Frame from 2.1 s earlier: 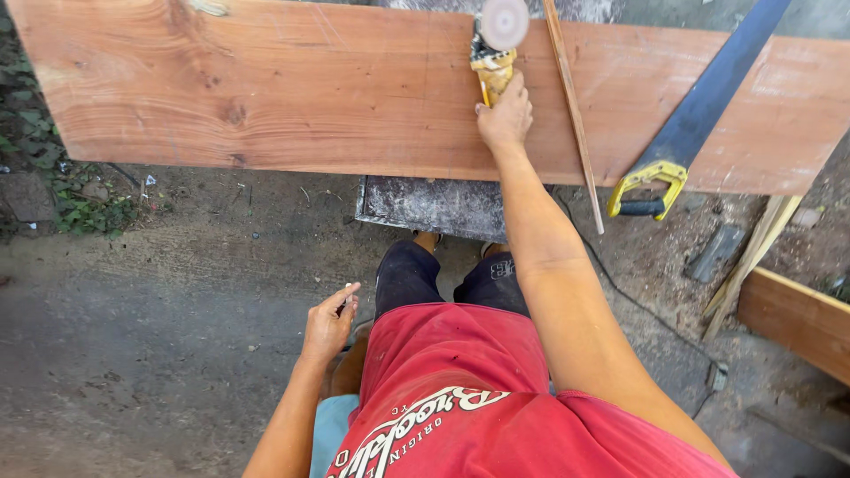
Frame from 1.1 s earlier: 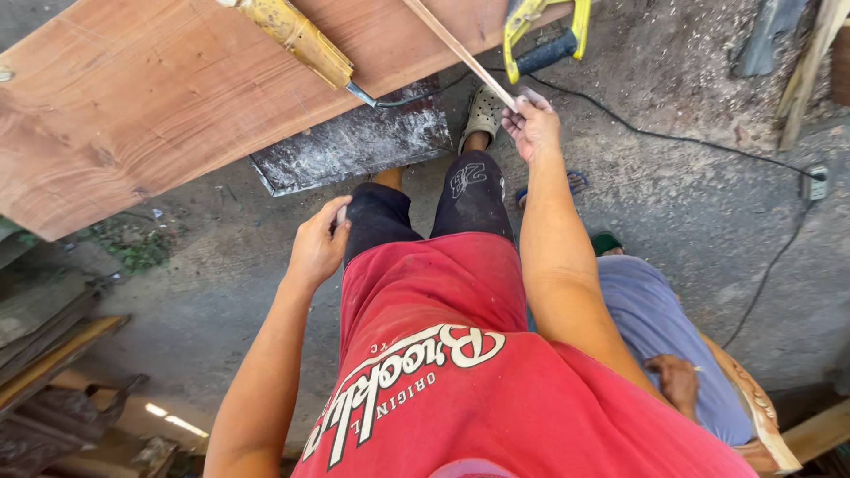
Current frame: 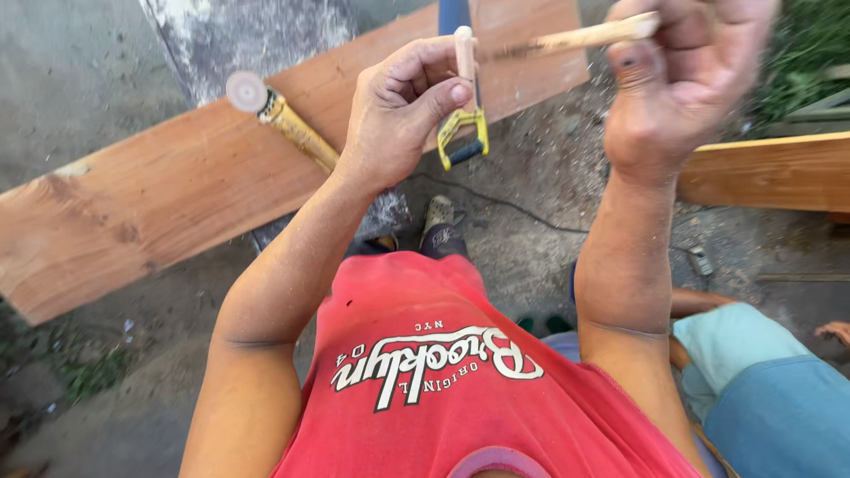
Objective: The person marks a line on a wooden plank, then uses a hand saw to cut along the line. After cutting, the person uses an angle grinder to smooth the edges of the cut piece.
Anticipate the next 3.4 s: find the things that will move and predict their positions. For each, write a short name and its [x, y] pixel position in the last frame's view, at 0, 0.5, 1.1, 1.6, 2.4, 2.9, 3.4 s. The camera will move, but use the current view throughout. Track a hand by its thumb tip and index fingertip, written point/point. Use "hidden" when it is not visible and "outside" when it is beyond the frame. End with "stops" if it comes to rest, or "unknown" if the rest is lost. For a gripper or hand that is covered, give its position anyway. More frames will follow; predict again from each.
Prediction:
hand saw with yellow handle: [461, 113] [461, 113] [461, 113] [461, 113] [461, 113] [464, 73] [475, 69]
long thin wooden stick: [564, 41] [426, 171] [375, 199] [359, 191] [255, 179] [225, 175] [217, 286]
short wooden dowel: [465, 56] [443, 32] [390, 61] hidden hidden hidden [239, 190]
left hand: [467, 88]/[472, 50] [447, 52]/[453, 24] [399, 77]/[394, 48] [381, 50]/[381, 34] [309, 84]/[311, 87] [241, 192]/[238, 187] [254, 199]/[246, 201]
right hand: [625, 47]/outside [461, 27]/[473, 30] [385, 54]/[392, 55] [368, 20]/[372, 18] [480, 57]/[484, 44] [462, 156]/[466, 166] [491, 153]/[492, 148]

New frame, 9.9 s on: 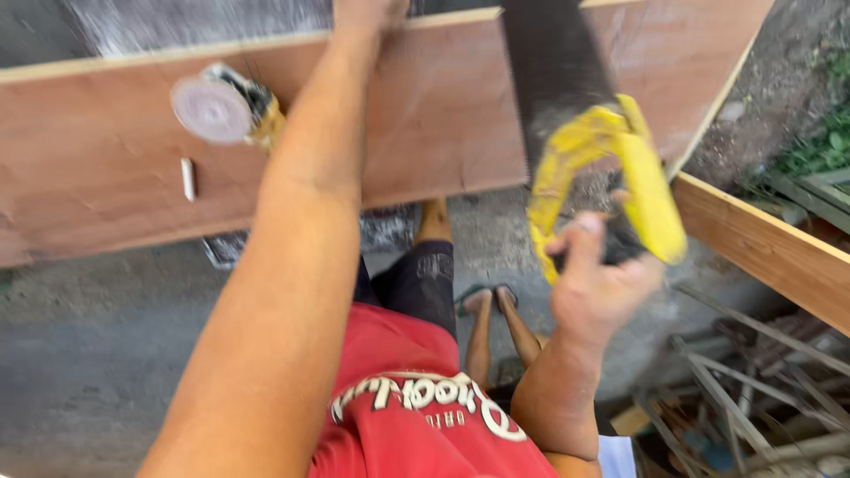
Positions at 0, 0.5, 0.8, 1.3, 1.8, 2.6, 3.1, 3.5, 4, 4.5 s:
hand saw with yellow handle: [568, 100] [622, 166] [536, 55] outside [383, 39] stops
short wooden dowel: hidden hidden outside outside outside outside outside outside [601, 99] [594, 325]
right hand: [577, 224]/[607, 206] [634, 280]/[634, 266] [609, 200]/[605, 193] [566, 75]/[556, 55] [490, 175]/[492, 156] outside outside outside [621, 238]/[614, 227] [593, 291]/[572, 281]

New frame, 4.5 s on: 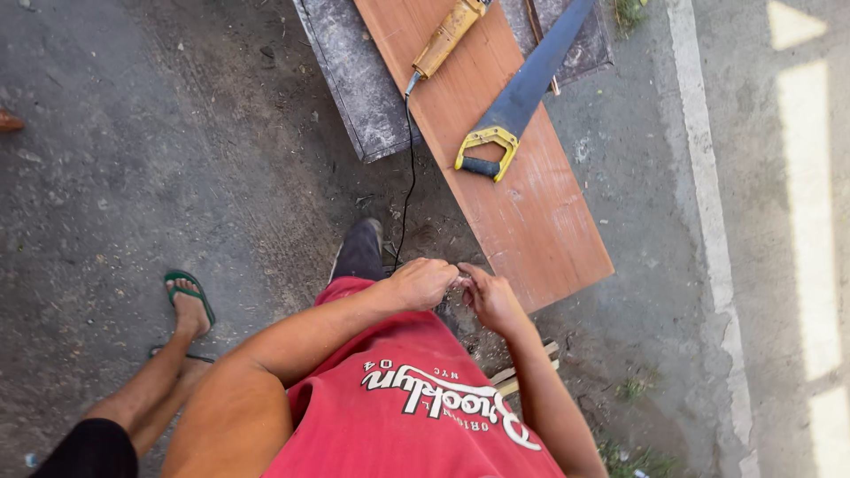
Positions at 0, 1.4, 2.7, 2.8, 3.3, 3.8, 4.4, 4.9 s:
yellow angle grinder: [454, 27] [478, 90] [492, 125] [487, 115] [489, 134] [489, 152] stops
short wooden dowel: [464, 279] outside outside outside outside outside outside outside
left hand: [450, 283]/[447, 282] outside [494, 7]/outside [495, 6]/outside [497, 34]/[524, 8] [496, 26]/[523, 9] [480, 41]/[502, 35] [478, 37]/[508, 38]
right hand: [466, 282]/[462, 265] [447, 113]/[455, 99] [407, 140]/[448, 137] [399, 133]/[437, 133] [397, 151]/[451, 138] [400, 172]/[455, 151] stops

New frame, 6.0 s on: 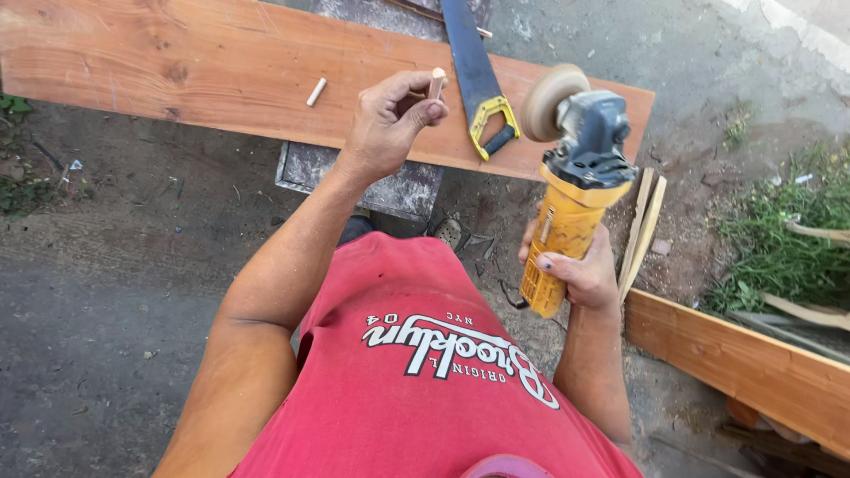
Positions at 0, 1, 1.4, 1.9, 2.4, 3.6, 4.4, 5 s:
yellow angle grinder: [578, 199] [570, 188] [566, 186] [556, 192] [575, 190] [566, 189] [554, 196] [553, 195]
short wooden dowel: [436, 86] [469, 88] [480, 102] [476, 106] [482, 103] [474, 103] [462, 107] [472, 115]
left hand: [440, 101]/[444, 75] [454, 102]/[468, 72] [461, 118]/[486, 93] [469, 118]/[480, 93] [466, 112]/[479, 97] [457, 116]/[463, 109] [450, 118]/[463, 111] [457, 120]/[469, 115]
right hand: [540, 263]/[540, 207] [541, 260]/[532, 198] [540, 260]/[528, 199] [528, 261]/[525, 204] [540, 260]/[533, 200] [542, 254]/[531, 198] [524, 261]/[523, 216] [530, 259]/[521, 207]

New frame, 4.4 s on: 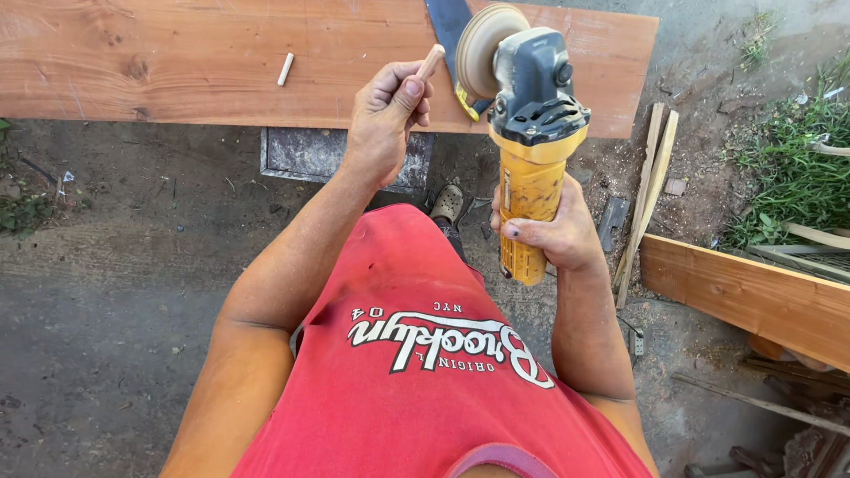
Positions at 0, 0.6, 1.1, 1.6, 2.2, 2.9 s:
yellow angle grinder: [535, 154] [535, 153] [525, 140] [512, 73] [483, 78] [406, 70]
short wooden dowel: [428, 65] [439, 72] [435, 78] [487, 158] [430, 135] [262, 181]
left hand: [415, 79]/[431, 69] [424, 81]/[437, 73] [424, 99]/[429, 85] [480, 189]/[498, 158] [462, 192]/[447, 161] [272, 195]/[260, 169]
right hand: [508, 229]/[506, 179] [514, 226]/[503, 169] [519, 208]/[502, 157] [499, 100]/[483, 87] [447, 118]/[453, 92] [390, 86]/[413, 66]

